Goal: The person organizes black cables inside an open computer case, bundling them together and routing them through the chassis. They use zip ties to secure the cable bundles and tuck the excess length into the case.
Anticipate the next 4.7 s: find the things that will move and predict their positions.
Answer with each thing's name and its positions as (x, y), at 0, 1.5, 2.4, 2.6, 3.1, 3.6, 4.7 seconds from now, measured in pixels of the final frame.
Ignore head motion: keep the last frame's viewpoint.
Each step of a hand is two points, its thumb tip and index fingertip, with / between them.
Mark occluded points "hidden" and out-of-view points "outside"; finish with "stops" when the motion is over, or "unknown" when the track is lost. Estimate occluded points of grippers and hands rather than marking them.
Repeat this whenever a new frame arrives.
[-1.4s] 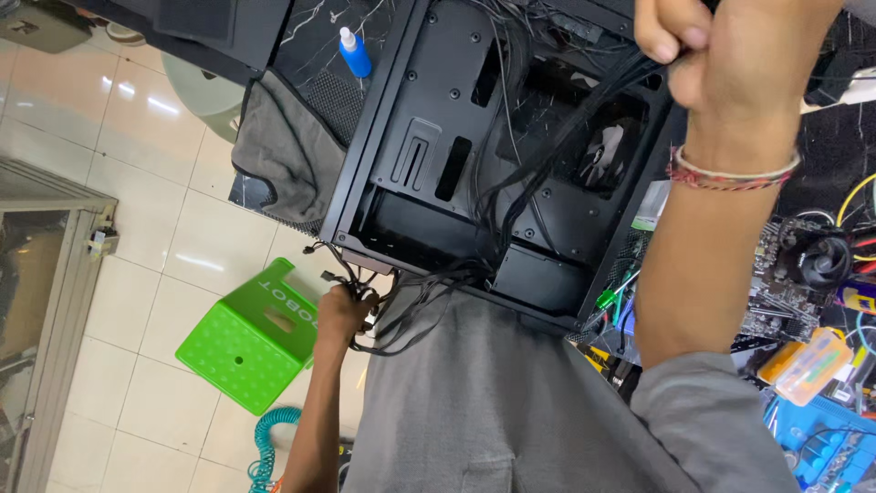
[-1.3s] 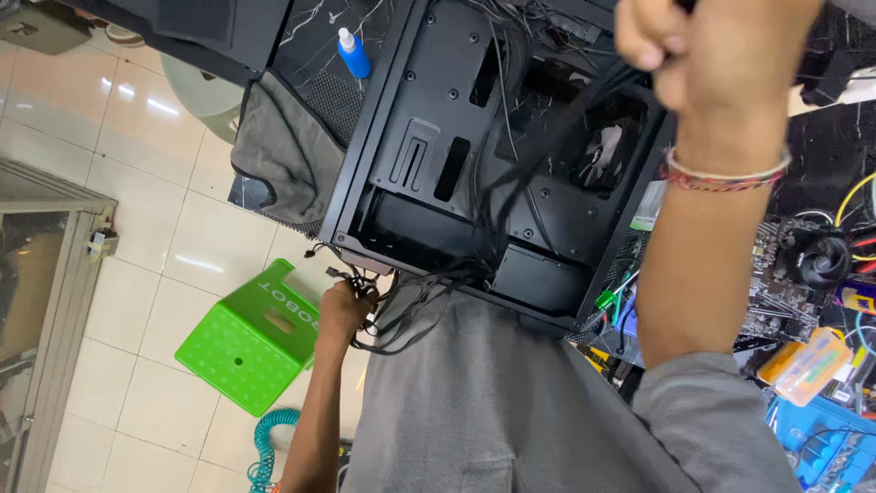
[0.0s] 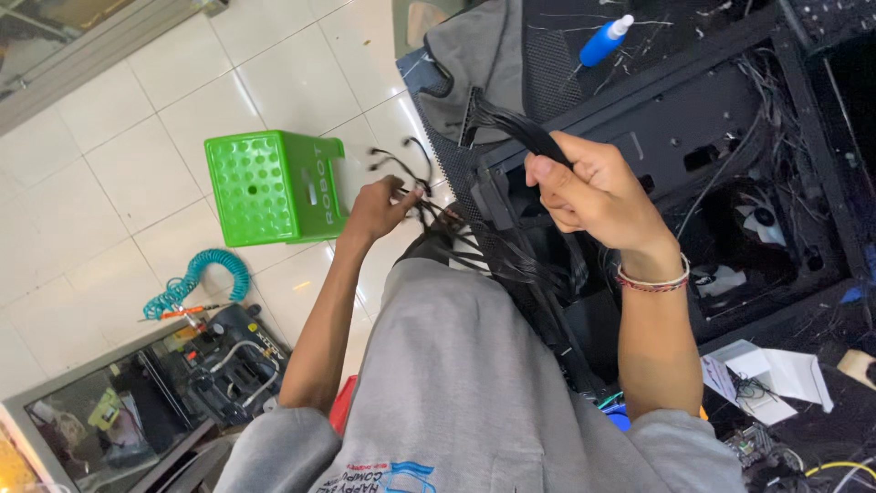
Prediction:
wide flat black power cable: (527, 133) (704, 176) (679, 203) (680, 202) (621, 188) (608, 156) (641, 146)
bundle of black power cables: (438, 219) (538, 281) stops
left hand: (418, 187)/(403, 184) (734, 144)/(767, 140) (717, 153)/(744, 150) (725, 160)/(754, 152) (717, 205)/(718, 171) (722, 138)/(718, 147) (722, 157)/(716, 143)
right hand: (541, 157)/(534, 183) (715, 193)/(696, 189) (721, 208)/(705, 195) (703, 196)/(704, 168) (666, 201)/(667, 190) (690, 219)/(676, 213) (713, 208)/(714, 206)

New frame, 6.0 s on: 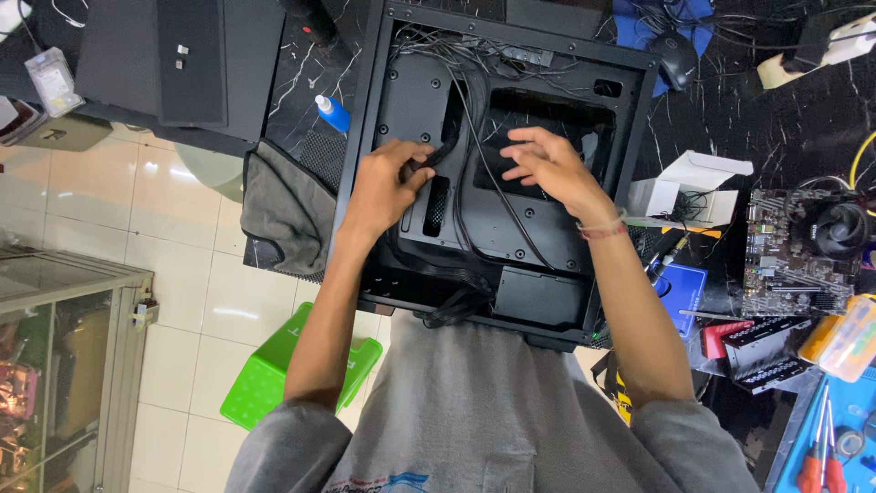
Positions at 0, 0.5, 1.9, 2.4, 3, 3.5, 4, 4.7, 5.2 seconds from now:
wide flat black power cable: (408, 171) (404, 185) (415, 199) stops
bundle of black power cables: (454, 307) (454, 307) (436, 331) (430, 347) (440, 341) (422, 337) (406, 350) outside outside
left hand: (429, 171)/(432, 150) (388, 210)/(387, 195) (431, 345)/(422, 338) (433, 367)/(423, 370) (423, 368)/(426, 364) (398, 364)/(409, 347) (372, 387)/(399, 388) outside outside
right hand: (515, 155)/(509, 136) (498, 215)/(484, 200) (446, 338)/(427, 314) (441, 333)/(436, 336) (444, 337)/(445, 328) (413, 348)/(415, 338) (405, 349)/(416, 336) outside outside

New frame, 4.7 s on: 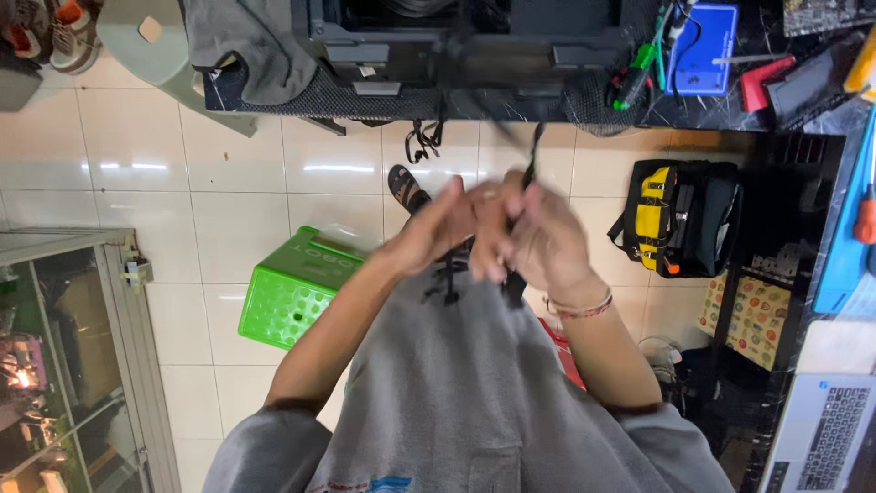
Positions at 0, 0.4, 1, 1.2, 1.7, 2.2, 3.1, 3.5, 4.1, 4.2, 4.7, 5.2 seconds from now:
bundle of black power cables: (500, 226) (482, 291) (541, 304) (561, 303) (565, 282) (563, 200) (432, 142) (452, 175) (465, 239) (469, 237) (485, 210) (476, 227)
left hand: (467, 169)/(520, 175) (469, 237)/(500, 266) (465, 205)/(507, 173) (583, 327)/(604, 306) (559, 347)/(550, 317) (440, 67)/(421, 46) (441, 84)/(448, 54) (434, 166)/(447, 160) (453, 184)/(475, 124) (452, 218)/(470, 135) (396, 195)/(415, 212) (474, 277)/(475, 303)
right hand: (537, 188)/(508, 211) (569, 223)/(482, 229) (588, 351)/(516, 323) (620, 273)/(533, 265) (598, 331)/(515, 267) (549, 212)/(530, 224) (409, 165)/(411, 172) (460, 170)/(449, 175) (443, 259)/(448, 277) (444, 253)/(443, 270) (471, 200)/(462, 208) (465, 267)/(452, 223)

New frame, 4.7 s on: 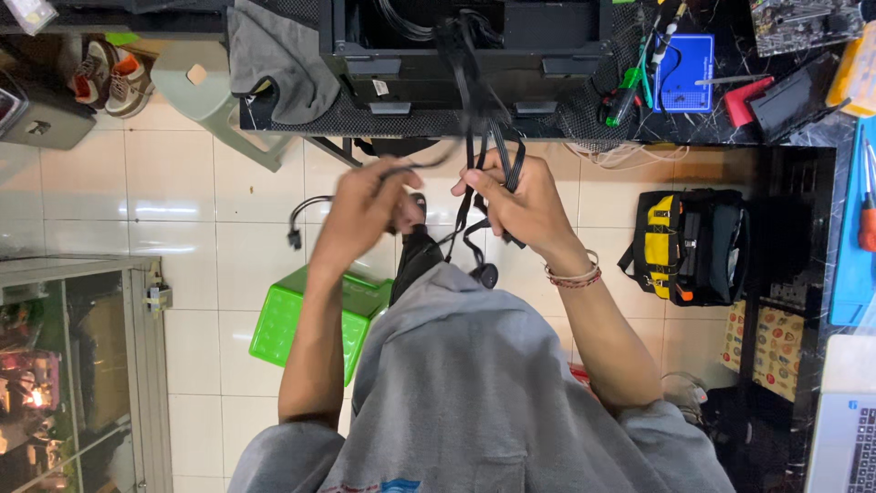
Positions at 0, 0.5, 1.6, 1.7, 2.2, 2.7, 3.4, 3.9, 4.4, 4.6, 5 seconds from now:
bundle of black power cables: (482, 185) (474, 199) (463, 181) (462, 178) (451, 176) (463, 203) (457, 193) (495, 189) (507, 150) (493, 139) (500, 111)
left hand: (404, 174)/(420, 190) (470, 230)/(473, 263) (430, 199)/(417, 225) (417, 171)/(409, 207) (433, 194)/(454, 184) (435, 158)/(452, 158) (457, 163)/(486, 149) (321, 19)/(273, 40) (368, 11)/outside (443, 27)/outside (482, 8)/(471, 14)
right hand: (469, 173)/(461, 181) (465, 238)/(454, 207) (453, 231)/(455, 238) (452, 232)/(457, 241) (435, 221)/(449, 234) (456, 238)/(467, 203) (449, 244)/(433, 238) (493, 224)/(499, 203) (501, 190)/(505, 166) (489, 169)/(485, 131) (509, 129)/(485, 97)

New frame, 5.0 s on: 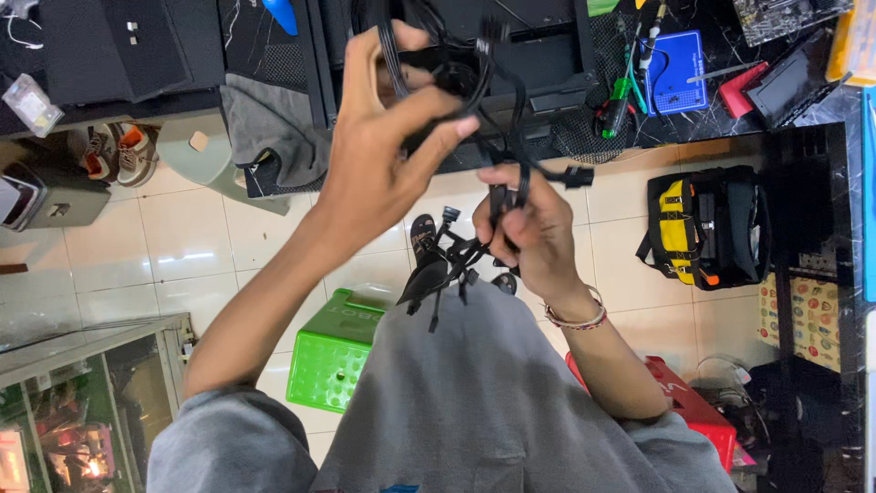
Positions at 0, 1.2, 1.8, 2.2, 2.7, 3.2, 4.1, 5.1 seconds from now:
bundle of black power cables: (500, 199) (489, 206) (476, 227) (488, 214) (495, 267) (552, 232) (575, 232) (571, 222)
left hand: (468, 118)/(458, 119) (342, 176)/(333, 191) (431, 248)/(470, 267) (454, 244)/(473, 258) (178, 118)/(292, 139) (571, 142)/(579, 122) (481, 241)/(509, 203) (460, 216)/(482, 199)
right hand: (511, 215)/(482, 175) (492, 220)/(499, 162) (468, 260)/(503, 217) (478, 225)/(522, 186) (488, 316)/(494, 280) (546, 251)/(560, 206) (595, 191)/(567, 129) (621, 152)/(620, 107)

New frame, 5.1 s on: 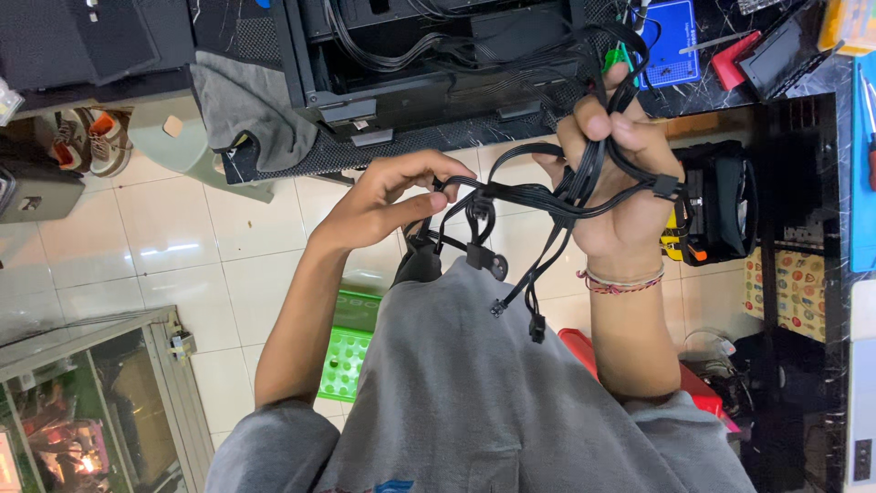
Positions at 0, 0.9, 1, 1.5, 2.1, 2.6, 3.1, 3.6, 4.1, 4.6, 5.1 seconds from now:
bundle of black power cables: (564, 199) (551, 186) (555, 177) (545, 167) (532, 145) (517, 149) (549, 209) (519, 218) (505, 236) (409, 210) (440, 148)
thin black power cable: hidden hidden hidden hidden hidden (363, 155) (188, 168) (357, 174) (376, 107) (372, 16) outside
left hand: (448, 196)/(470, 177) (440, 194)/(460, 164) (439, 200)/(451, 144) (471, 242)/(479, 197) (453, 197)/(462, 184) (362, 155)/(381, 137) (139, 158)/(146, 164) (387, 167)/(354, 159) (389, 95)/(381, 87) (410, 2)/(377, 6) outside
right hand: (616, 124)/(615, 74) (597, 110)/(611, 74) (601, 104)/(615, 76) (596, 102)/(615, 92) (586, 108)/(612, 103) (538, 140)/(558, 109) (536, 195)/(540, 161) (505, 236)/(495, 240) (500, 276)/(521, 285) (445, 263)/(419, 254) (421, 199)/(431, 148)

